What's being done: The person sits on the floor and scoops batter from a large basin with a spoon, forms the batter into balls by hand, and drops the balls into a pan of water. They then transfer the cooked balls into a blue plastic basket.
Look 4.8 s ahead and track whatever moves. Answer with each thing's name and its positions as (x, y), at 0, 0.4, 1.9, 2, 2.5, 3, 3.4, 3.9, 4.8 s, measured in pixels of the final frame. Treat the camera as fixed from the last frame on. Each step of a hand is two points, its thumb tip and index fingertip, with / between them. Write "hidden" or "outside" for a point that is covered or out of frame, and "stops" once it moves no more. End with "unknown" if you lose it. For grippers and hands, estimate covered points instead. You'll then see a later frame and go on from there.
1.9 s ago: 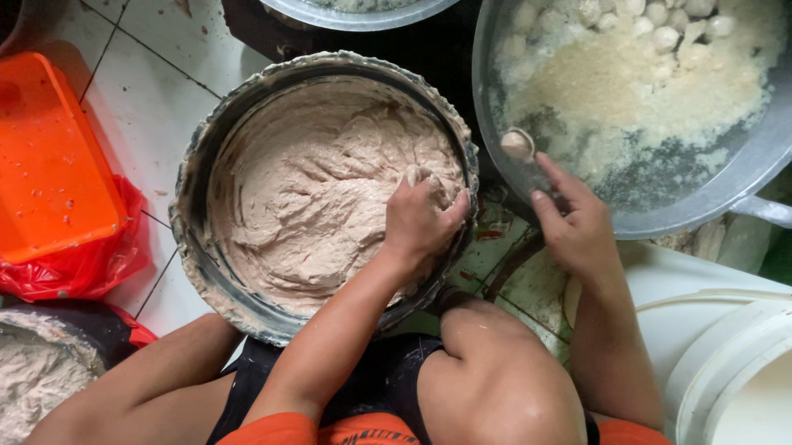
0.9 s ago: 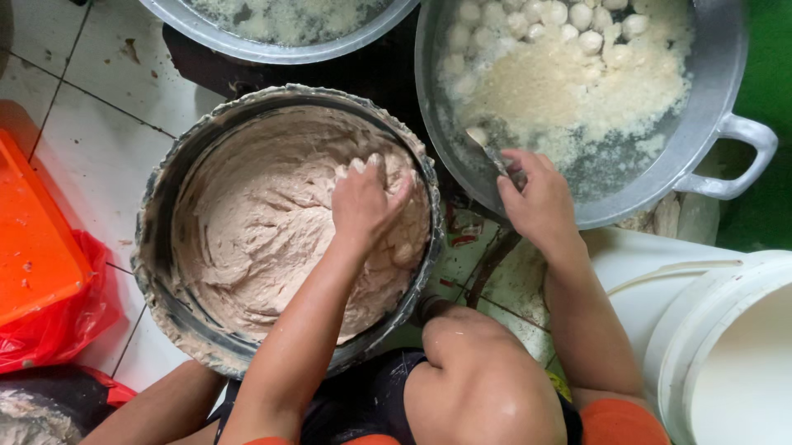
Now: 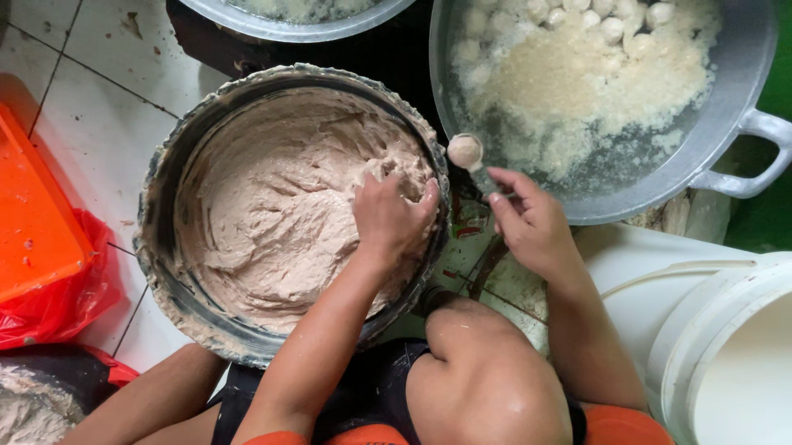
small metal scoop spoon: (478, 172) (457, 181) (494, 148) (502, 143) (450, 184) (495, 154) (444, 193) (502, 145) (495, 134)
left hand: (431, 187)/(409, 193) (437, 180)/(420, 182) (424, 150)/(374, 147) (424, 159)/(389, 148) (434, 179)/(417, 182) (439, 184)/(417, 189) (434, 180)/(430, 168) (434, 184)/(425, 175) (381, 192)/(336, 176)
right hand: (492, 199)/(487, 174) (478, 211)/(472, 186) (506, 178)/(508, 143) (510, 168)/(515, 137) (471, 213)/(463, 187) (504, 181)/(505, 150) (464, 219)/(456, 191) (508, 177)/(507, 149) (508, 163)/(510, 131)

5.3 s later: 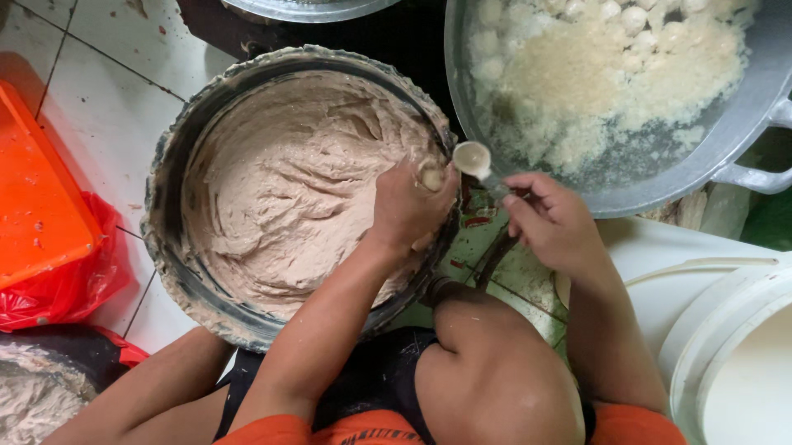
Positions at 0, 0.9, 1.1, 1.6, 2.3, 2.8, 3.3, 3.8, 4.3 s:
small metal scoop spoon: (484, 174) (469, 177) (454, 193) (523, 139) (509, 132) (472, 172) (485, 162) (457, 186) (513, 140)
left hand: (456, 172)/(440, 174) (450, 178)/(440, 168) (450, 183)/(440, 170) (444, 173)/(433, 172) (437, 145)/(397, 111) (450, 169)/(433, 158) (442, 176)/(414, 170) (447, 177)/(439, 171) (447, 172)/(427, 173)
right hand: (507, 201)/(500, 186) (489, 209)/(482, 179) (478, 214)/(462, 194) (529, 165)/(529, 136) (518, 165)/(523, 135) (496, 198)/(488, 180) (505, 190)/(496, 166) (477, 210)/(468, 188) (527, 167)/(529, 139)

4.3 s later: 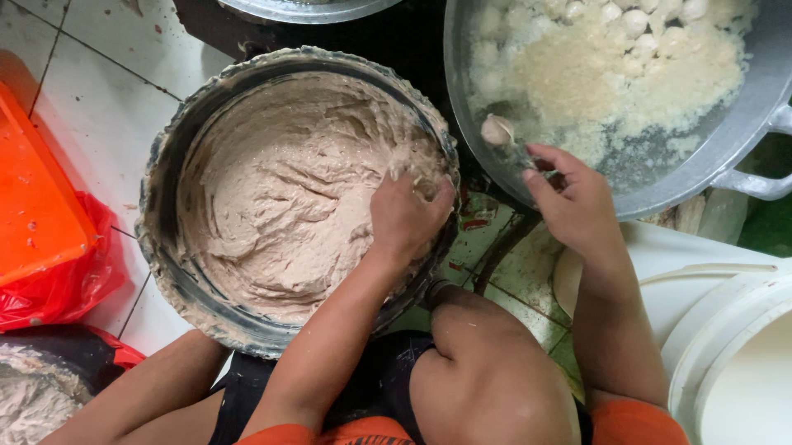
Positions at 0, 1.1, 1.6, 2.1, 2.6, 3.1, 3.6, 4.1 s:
small metal scoop spoon: (514, 147) (518, 142) (466, 180) (487, 161) (453, 193) (511, 143) (447, 198) (514, 143)
left hand: (447, 178)/(427, 179) (437, 192)/(389, 170) (447, 174)/(433, 164) (444, 176)/(420, 176) (443, 183)/(440, 168) (445, 177)/(430, 172) (441, 187)/(438, 171) (440, 178)/(428, 172)
right hand: (528, 174)/(529, 146) (530, 157)/(540, 139) (492, 207)/(487, 193) (504, 192)/(501, 169) (475, 220)/(466, 191) (522, 174)/(525, 138) (471, 221)/(454, 197) (519, 171)/(522, 139)

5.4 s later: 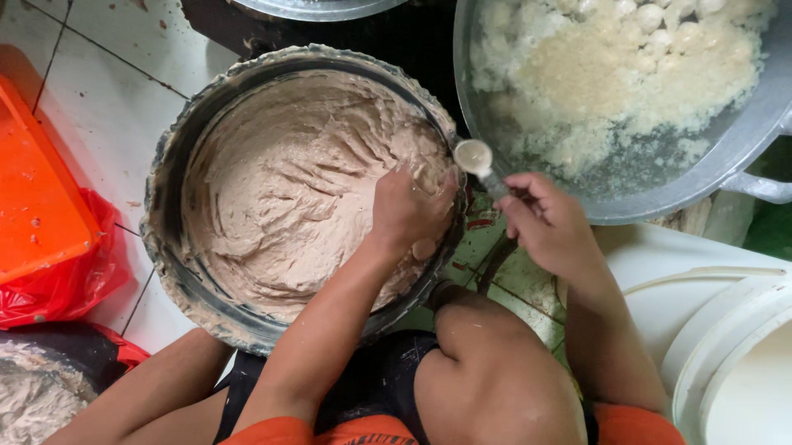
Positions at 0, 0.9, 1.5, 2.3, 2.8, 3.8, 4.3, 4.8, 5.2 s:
small metal scoop spoon: (484, 172) (478, 175) (513, 151) (505, 154) (500, 163) (495, 168) (475, 179) (543, 126) (472, 190)
left hand: (450, 178)/(434, 168) (454, 174)/(440, 169) (451, 182)/(429, 174) (405, 130)/(387, 146) (450, 167)/(438, 169) (455, 174)/(444, 167) (422, 169)/(389, 152) (438, 172)/(421, 182) (457, 188)/(447, 175)
right hand: (503, 202)/(499, 189) (498, 207)/(494, 177) (525, 182)/(528, 145) (515, 191)/(515, 155) (518, 192)/(516, 174) (515, 199)/(509, 165) (492, 206)/(481, 181) (550, 150)/(558, 129) (494, 217)/(491, 196)

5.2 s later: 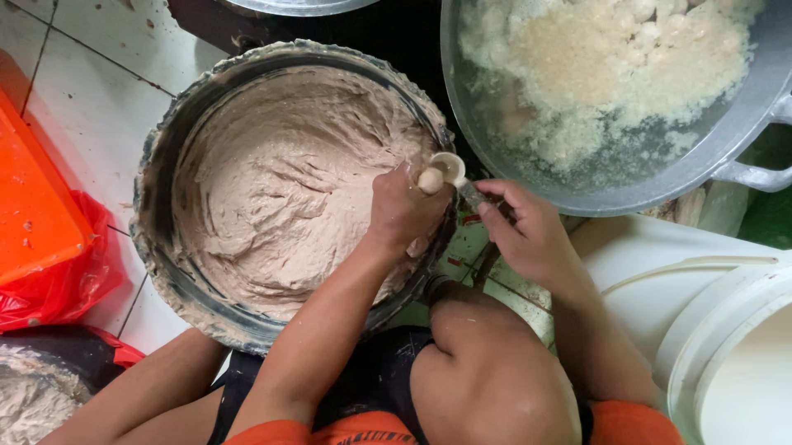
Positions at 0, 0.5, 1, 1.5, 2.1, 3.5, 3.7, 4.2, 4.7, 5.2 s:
small metal scoop spoon: (460, 183) (498, 145) (448, 192) (509, 138) (450, 198) (439, 191) (478, 149) (449, 181) (493, 134) (544, 130)
left hand: (446, 181)/(436, 168) (444, 179)/(426, 178) (441, 181)/(440, 169) (441, 176)/(425, 172) (439, 195)/(407, 158) (434, 182)/(425, 165) (436, 171)/(411, 157) (438, 170)/(426, 164) (413, 217)/(377, 164) (436, 207)/(399, 165)
right hand: (483, 209)/(480, 188) (515, 174)/(517, 147) (468, 216)/(463, 190) (520, 169)/(527, 136) (465, 228)/(457, 196) (463, 219)/(451, 188) (493, 186)/(489, 143) (470, 210)/(464, 176) (501, 171)/(504, 138) (552, 162)/(562, 136)

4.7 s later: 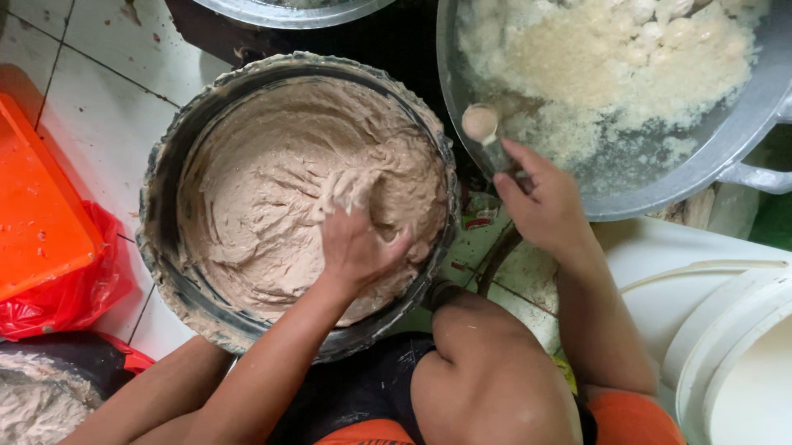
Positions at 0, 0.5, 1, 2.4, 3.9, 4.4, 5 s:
small metal scoop spoon: (490, 142) (542, 137) (464, 198) (470, 202) (505, 105) (456, 199) (522, 159)
left hand: (411, 226)/(375, 173) (435, 215)/(398, 174) (444, 189)/(435, 175) (439, 195)/(417, 187) (428, 192)/(399, 179) (446, 189)/(434, 181) (442, 187)/(432, 181)
right hand: (499, 179)/(501, 146) (551, 169)/(560, 143) (490, 226)/(482, 204) (489, 237)/(479, 203) (517, 141)/(524, 116) (479, 228)/(474, 195) (533, 188)/(536, 155)

